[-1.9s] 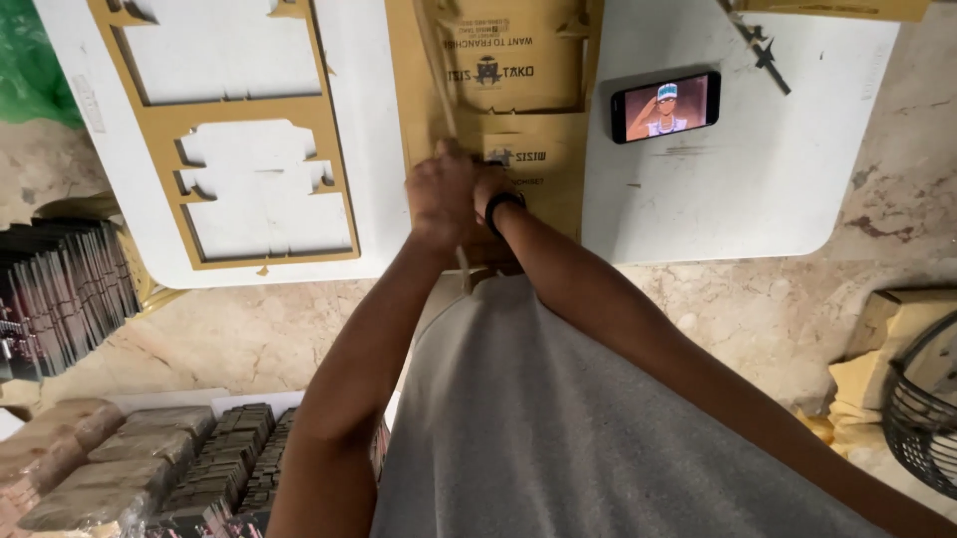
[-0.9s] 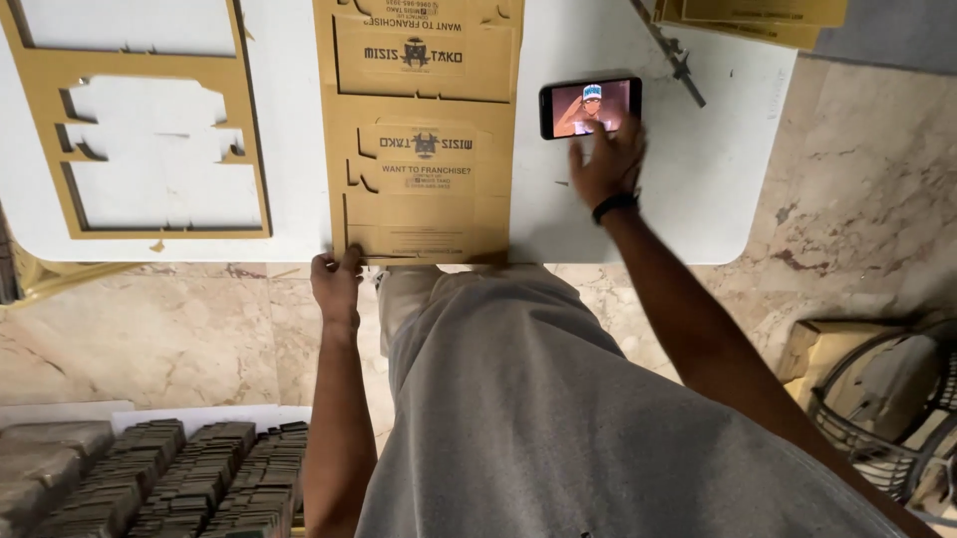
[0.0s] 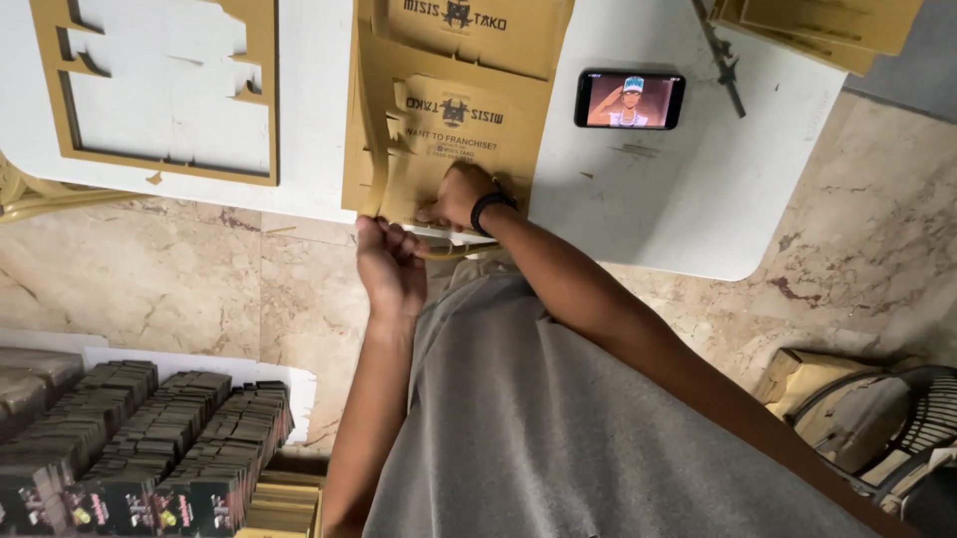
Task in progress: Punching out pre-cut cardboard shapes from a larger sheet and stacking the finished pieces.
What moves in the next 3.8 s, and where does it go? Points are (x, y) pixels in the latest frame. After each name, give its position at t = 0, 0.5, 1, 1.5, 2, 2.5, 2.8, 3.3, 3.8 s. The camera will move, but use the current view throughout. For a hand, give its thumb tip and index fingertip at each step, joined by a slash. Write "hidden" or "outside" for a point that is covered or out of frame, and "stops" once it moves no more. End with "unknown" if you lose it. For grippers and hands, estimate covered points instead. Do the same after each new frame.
left hand: (363, 221)/(387, 229) (350, 207)/(323, 199) (487, 204)/(532, 144) (500, 211)/(523, 130) (530, 110)/(469, 28) (526, 111)/(465, 33) (523, 111)/(466, 32) (535, 140)/(483, 54) (528, 137)/(476, 51)
right hand: (416, 216)/(444, 224) (530, 222)/(535, 229) (520, 237)/(520, 244) (532, 237)/(533, 243) (545, 121)/(552, 125) (534, 128)/(544, 134) (531, 116)/(538, 125) (539, 173)/(540, 176) (536, 176)/(538, 175)

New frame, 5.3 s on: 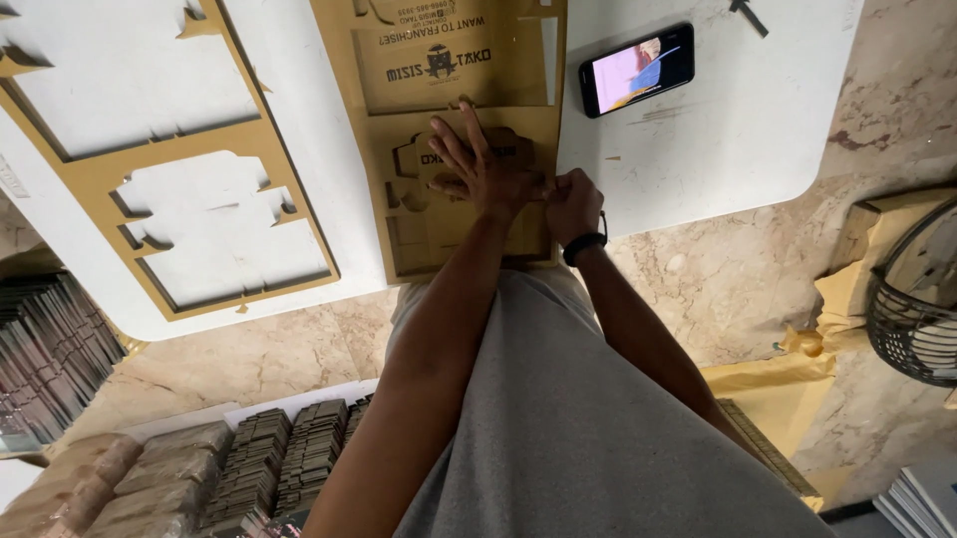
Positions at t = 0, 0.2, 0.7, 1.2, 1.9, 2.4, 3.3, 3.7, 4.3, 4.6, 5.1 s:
brown die-cut cardboard sheet frames: (464, 123) (462, 125) (462, 122) (460, 121) (458, 122) (456, 118) (455, 121) (471, 113) (470, 126) (476, 157) (476, 230)
left hand: (532, 161)/(461, 106) (534, 159)/(464, 107) (539, 157)/(466, 104) (524, 172)/(471, 104) (532, 220)/(519, 142) (520, 221)/(524, 146) (531, 227)/(526, 149) (513, 216)/(504, 165) (403, 161)/(372, 105) (396, 193)/(384, 141) (408, 286)/(396, 242)
right hand: (549, 191)/(558, 188) (555, 191)/(564, 190) (548, 189)/(575, 204) (541, 192)/(560, 211) (544, 179)/(541, 196) (545, 165)/(558, 183) (545, 140)/(543, 161) (566, 142)/(557, 169) (575, 167)/(564, 202) (584, 190)/(567, 214) (587, 227)/(569, 251)

